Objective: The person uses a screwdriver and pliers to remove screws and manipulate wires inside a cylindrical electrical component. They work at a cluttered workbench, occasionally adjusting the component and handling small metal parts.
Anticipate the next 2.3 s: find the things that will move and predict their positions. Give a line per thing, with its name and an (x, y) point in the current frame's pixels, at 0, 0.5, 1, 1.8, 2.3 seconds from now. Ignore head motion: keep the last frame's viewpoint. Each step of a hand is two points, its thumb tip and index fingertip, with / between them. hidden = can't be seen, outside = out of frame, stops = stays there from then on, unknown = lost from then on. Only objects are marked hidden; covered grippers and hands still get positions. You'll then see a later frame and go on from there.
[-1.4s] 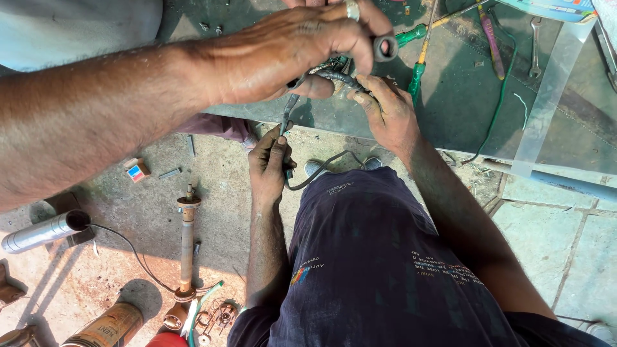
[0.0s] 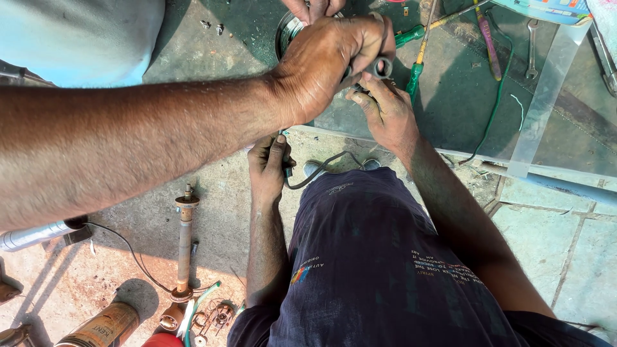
black taped power cable: (283, 137) (284, 104) (279, 110) stops
left hand: (367, 63)/(347, 69) (387, 79)/(370, 96) (421, 86)/(442, 78) (367, 15)/(365, 15) (425, 48)/(425, 45)
right hand: (355, 97)/(357, 83) (360, 106)/(361, 94) (355, 113)/(354, 98) (354, 105)/(348, 89) (340, 117)/(343, 89)

